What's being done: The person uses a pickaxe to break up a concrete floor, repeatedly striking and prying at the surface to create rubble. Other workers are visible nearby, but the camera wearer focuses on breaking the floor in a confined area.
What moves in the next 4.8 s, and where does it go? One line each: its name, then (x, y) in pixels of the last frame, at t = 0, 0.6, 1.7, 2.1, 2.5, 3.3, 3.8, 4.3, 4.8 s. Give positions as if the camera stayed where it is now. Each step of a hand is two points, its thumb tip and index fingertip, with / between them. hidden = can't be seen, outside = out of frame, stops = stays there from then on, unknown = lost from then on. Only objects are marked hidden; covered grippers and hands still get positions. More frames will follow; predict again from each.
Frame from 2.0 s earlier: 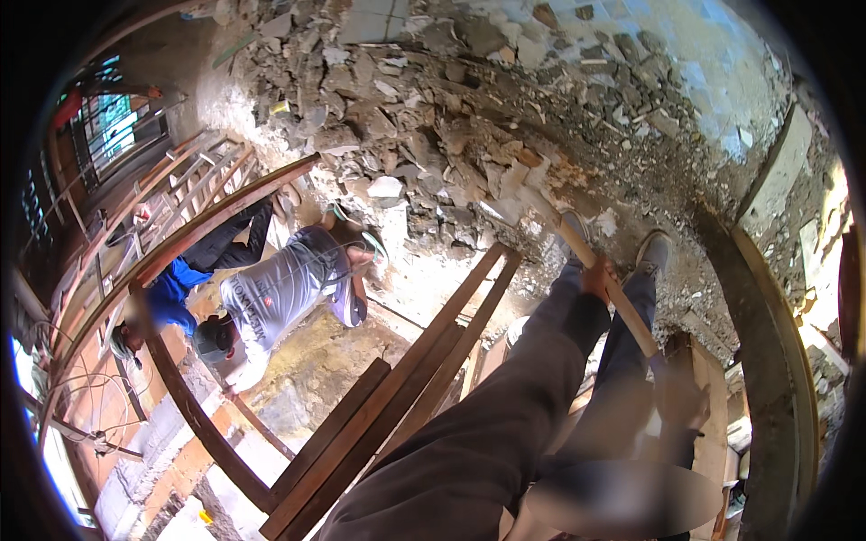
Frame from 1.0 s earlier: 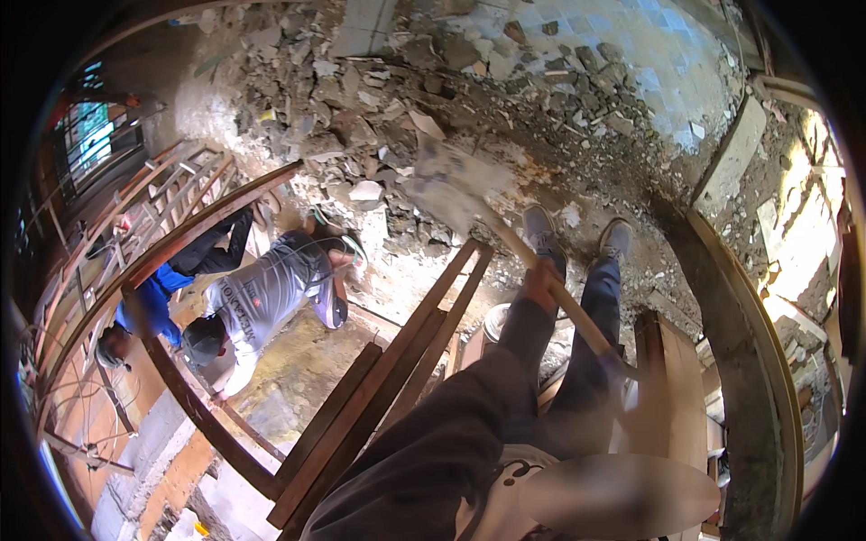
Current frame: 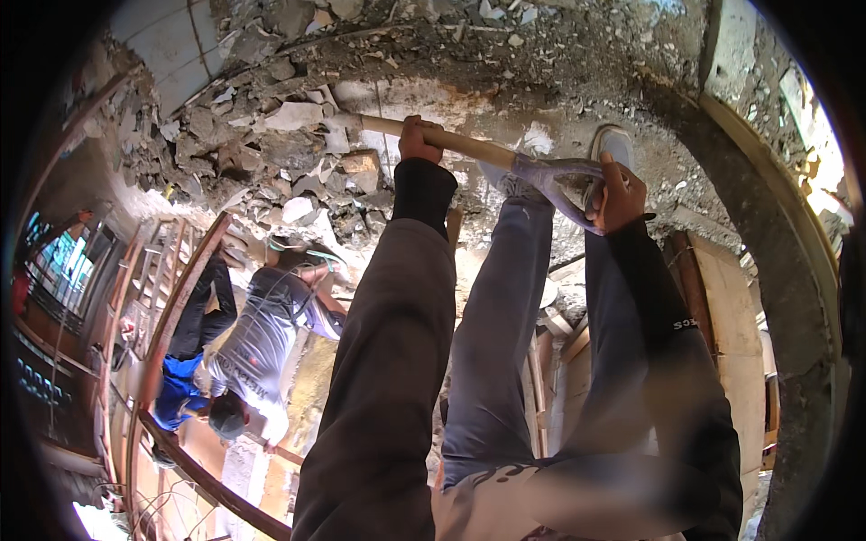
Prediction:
shovel with wooden shaft and purple D-grip: (436, 137) (515, 223) (476, 259) (503, 251) (363, 219) (479, 185) (288, 288) (168, 450) outside
left hand: (417, 114)/(420, 122) (530, 196)/(529, 203) (521, 253)/(524, 258) (538, 233)/(541, 240) (405, 203)/(400, 206) (504, 173)/(497, 171) (347, 248)/(350, 248) (199, 325)/(188, 309) (519, 434)/(515, 396)
right hand: (606, 154)/(595, 168) (723, 332)/(703, 350) (708, 416)/(684, 417) (654, 434)/(662, 426) (490, 311)/(500, 297) (686, 207)/(676, 212) (626, 399)/(602, 393) outside outside

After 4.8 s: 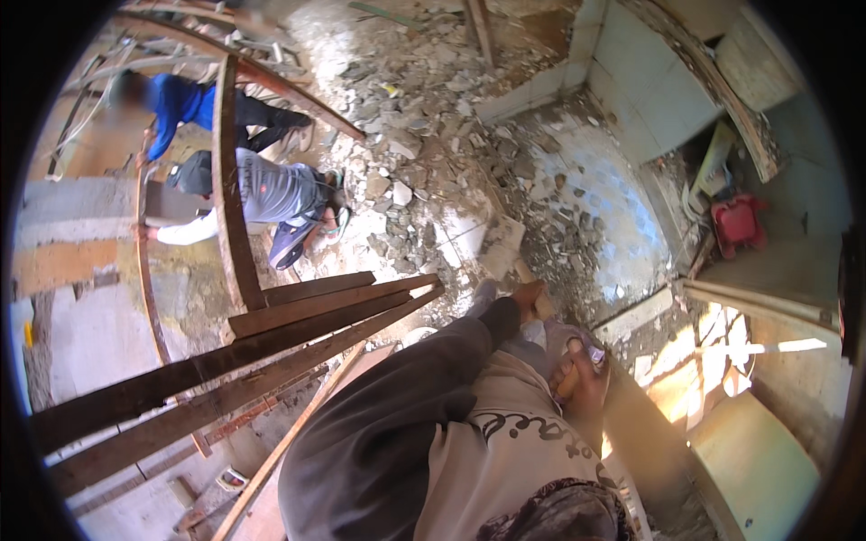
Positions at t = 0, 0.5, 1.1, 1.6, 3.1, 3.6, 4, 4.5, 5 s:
shovel with wooden shaft and purple D-grip: (530, 287) (531, 270) (528, 271) (517, 263) (527, 245) (515, 248) stops
left hand: (548, 297)/(547, 292) (497, 283)/(496, 275) (446, 317)/(441, 309) (453, 297)/(450, 285) (242, 221)/(233, 240) stops
right hand: (575, 346)/(574, 347) (570, 289)/(571, 289) (568, 284)/(565, 286) (551, 270)/(557, 269) (548, 211)/(558, 227) (540, 193)/(554, 220) (544, 193)/(558, 221) (543, 203)/(556, 225) (538, 208)/(552, 225)

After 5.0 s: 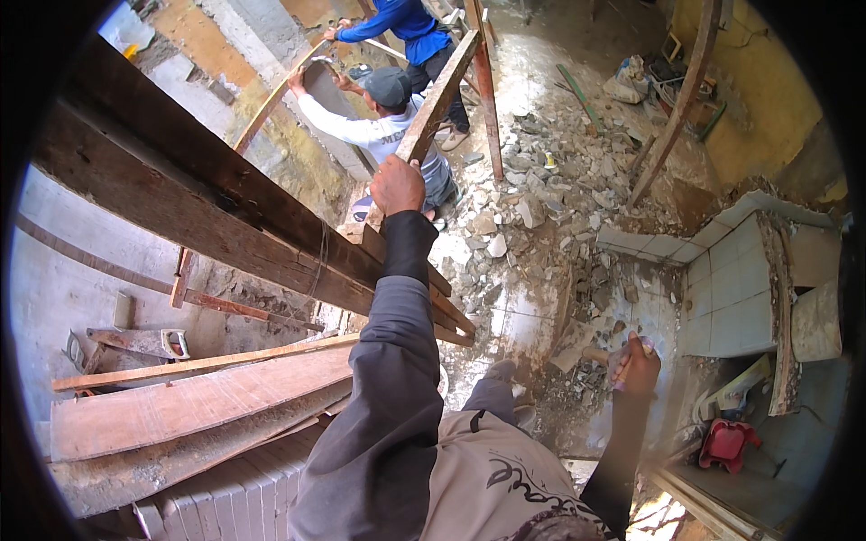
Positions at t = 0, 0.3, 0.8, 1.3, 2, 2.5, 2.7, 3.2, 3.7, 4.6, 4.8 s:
shovel with wooden shaft and purple D-grip: (595, 354) (595, 355) (596, 356) (595, 358) (594, 357) (599, 358) (600, 360) (603, 360) (609, 355) (611, 293) (579, 252)
left hand: (417, 162)/(395, 166) (415, 164)/(396, 168) (416, 163)/(397, 167) (415, 163)/(396, 168) (416, 163)/(396, 168) (414, 164)/(391, 167) (415, 162)/(389, 165) (413, 164)/(390, 168) (413, 165)/(390, 168) (441, 154)/(416, 135) (538, 228)/(520, 220)
right hand: (633, 334)/(634, 352) (632, 334)/(633, 351) (632, 339)/(632, 356) (630, 342)/(628, 359) (629, 343)/(628, 359) (629, 351)/(625, 372) (629, 354)/(626, 375) (629, 356)/(626, 369) (638, 344)/(636, 355) (631, 284)/(634, 289) (587, 264)/(591, 283)

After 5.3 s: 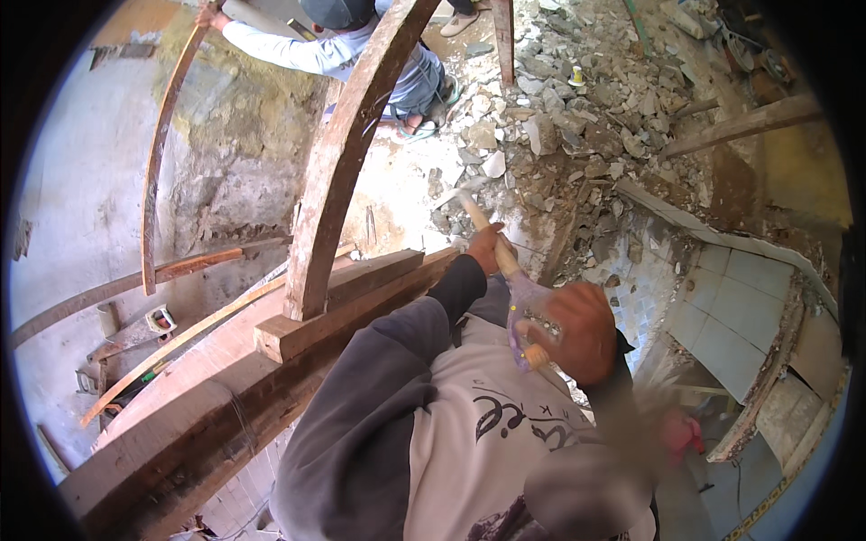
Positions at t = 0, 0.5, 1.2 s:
shovel with wooden shaft and purple D-grip: (492, 241) (452, 220) (452, 205)
left hand: (502, 227)/(504, 231) (449, 209)/(449, 213) (461, 206)/(462, 210)
right hand: (533, 321)/(545, 304) (518, 260)/(511, 257) (496, 217)/(495, 222)

